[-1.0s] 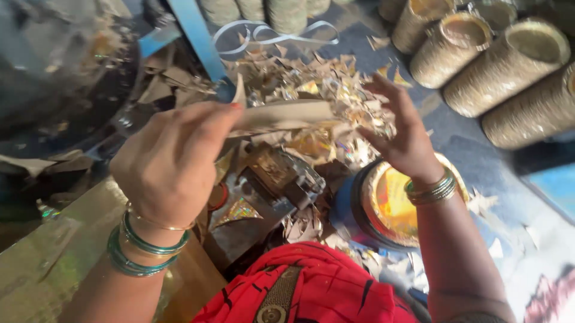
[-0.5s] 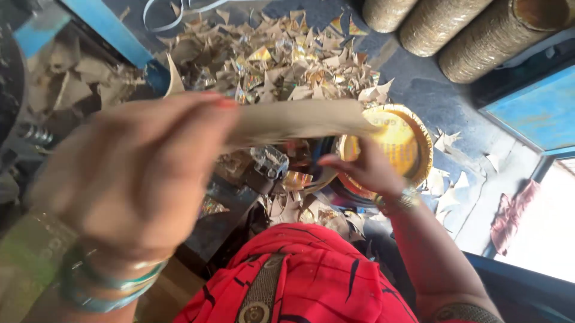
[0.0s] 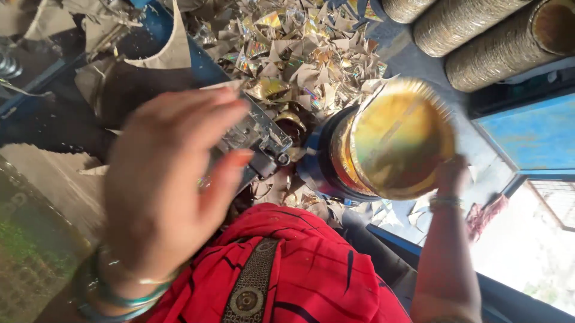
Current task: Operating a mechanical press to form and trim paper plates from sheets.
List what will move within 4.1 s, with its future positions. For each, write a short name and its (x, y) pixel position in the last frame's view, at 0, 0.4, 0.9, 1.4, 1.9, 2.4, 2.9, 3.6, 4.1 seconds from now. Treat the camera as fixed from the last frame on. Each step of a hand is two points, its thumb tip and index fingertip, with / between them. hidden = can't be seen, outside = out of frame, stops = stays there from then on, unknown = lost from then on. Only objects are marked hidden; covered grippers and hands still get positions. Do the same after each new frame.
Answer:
gold paper plate: (402, 138) (383, 148) (335, 160) stops
gold foil paper sheets: (31, 247) (31, 247) (31, 247) (31, 247) (50, 289) (73, 275) (74, 275) (71, 274) (60, 279)
right hand: (441, 156)/(454, 156) (350, 173)/(358, 154) (262, 195)/(261, 185) (124, 160)/(128, 147) (34, 186)/(0, 146) (52, 175)/(18, 161) (49, 186)/(30, 178) (46, 182)/(30, 175) (38, 202)/(37, 196)

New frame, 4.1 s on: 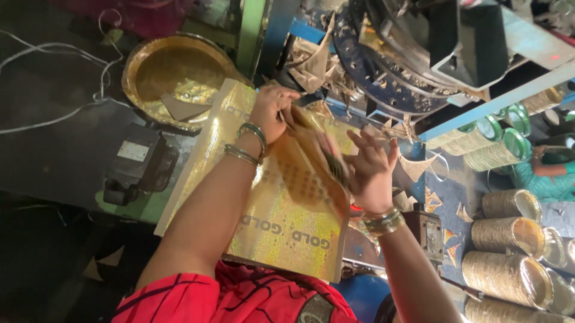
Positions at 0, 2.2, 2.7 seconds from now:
gold foil paper sheets: (279, 188) hidden (305, 213)
right hand: (344, 161)/(342, 156) (446, 260)/(451, 248) (439, 266)/(445, 253)

